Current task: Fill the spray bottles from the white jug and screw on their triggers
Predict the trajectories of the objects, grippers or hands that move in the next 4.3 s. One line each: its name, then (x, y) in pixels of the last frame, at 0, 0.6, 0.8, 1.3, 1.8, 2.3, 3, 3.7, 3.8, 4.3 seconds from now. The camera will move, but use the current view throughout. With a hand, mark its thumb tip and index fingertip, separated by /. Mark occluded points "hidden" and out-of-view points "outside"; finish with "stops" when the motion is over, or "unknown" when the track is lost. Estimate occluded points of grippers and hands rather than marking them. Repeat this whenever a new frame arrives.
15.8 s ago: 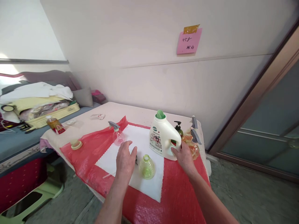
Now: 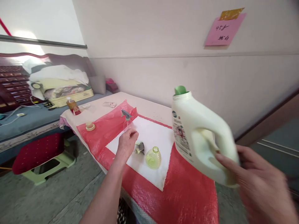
yellow-green ribbed spray bottle: (153, 158) (153, 158) (153, 158) (153, 158) (155, 154) (165, 153) (167, 153) (172, 159) (173, 160) (173, 165)
grey spray trigger with pale yellow collar: (140, 148) (141, 146) (135, 129) (135, 119) (153, 130) (158, 128) (156, 128) (161, 128) stops
white jug with green spout: (201, 137) (175, 134) (174, 132) stops
left hand: (138, 133)/(139, 134) (137, 149)/(138, 147) (138, 134)/(137, 134) (139, 127)/(137, 125) (156, 137)/(155, 134) (159, 137)/(159, 134) (158, 135)/(155, 130) (160, 136)/(159, 134) (159, 135)/(159, 134) (161, 137)/(162, 135)
right hand: (217, 154)/(222, 148) (173, 152)/(174, 145) (180, 152)/(185, 146) (173, 164)/(173, 151) (152, 163)/(158, 148) (164, 163)/(170, 148) (167, 163)/(172, 147) (170, 165)/(174, 149) (177, 161)/(173, 152) (177, 154)/(165, 159)

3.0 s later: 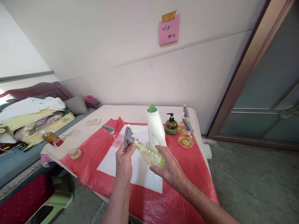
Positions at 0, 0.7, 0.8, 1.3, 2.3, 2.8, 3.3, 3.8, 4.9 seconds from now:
yellow-green ribbed spray bottle: (152, 156) (154, 161) (154, 163) (156, 167) (151, 161) (149, 158) (151, 162) (153, 163) (149, 166)
grey spray trigger with pale yellow collar: (129, 137) (133, 136) (133, 136) (134, 136) (127, 136) (122, 138) (126, 137) (128, 137) (127, 140)
left hand: (135, 143)/(133, 137) (136, 143)/(137, 141) (136, 142)/(137, 141) (137, 144)/(139, 141) (131, 142)/(133, 140) (129, 142)/(129, 140) (132, 143)/(133, 142) (132, 143)/(134, 142) (131, 144)/(131, 142)
right hand: (153, 166)/(155, 148) (154, 168)/(156, 149) (157, 162)/(156, 153) (159, 153)/(150, 163) (160, 157)/(151, 159) (153, 165)/(159, 151) (163, 154)/(151, 163) (165, 153)/(150, 165) (151, 181)/(151, 159)

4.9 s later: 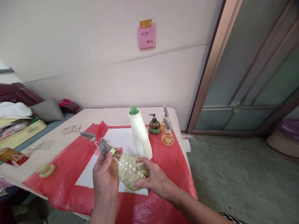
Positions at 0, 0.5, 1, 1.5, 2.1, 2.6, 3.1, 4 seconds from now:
yellow-green ribbed spray bottle: (131, 170) (150, 173) (161, 150) (157, 144) stops
grey spray trigger with pale yellow collar: (106, 147) (142, 152) (163, 134) (157, 130) stops
pink translucent spray bottle: (98, 147) (98, 147) (98, 147) (98, 147) (98, 147) (98, 147) (108, 147) (124, 172)
grey spray trigger with pink lever: (89, 136) (89, 136) (89, 136) (89, 136) (89, 136) (89, 138) (82, 144) (91, 154)
left hand: (110, 151)/(112, 148) (151, 163)/(142, 154) (133, 151)/(130, 149) (130, 150)/(128, 150) (111, 148)/(114, 154) (93, 140)/(89, 142) (92, 140)/(92, 142) (104, 152)/(109, 153)
right hand: (133, 186)/(134, 163) (147, 188)/(147, 156) (160, 151)/(164, 142) (157, 146)/(163, 137) (157, 147)/(158, 151) (157, 152)/(160, 158) (145, 158)/(151, 168) (135, 172)/(135, 158)

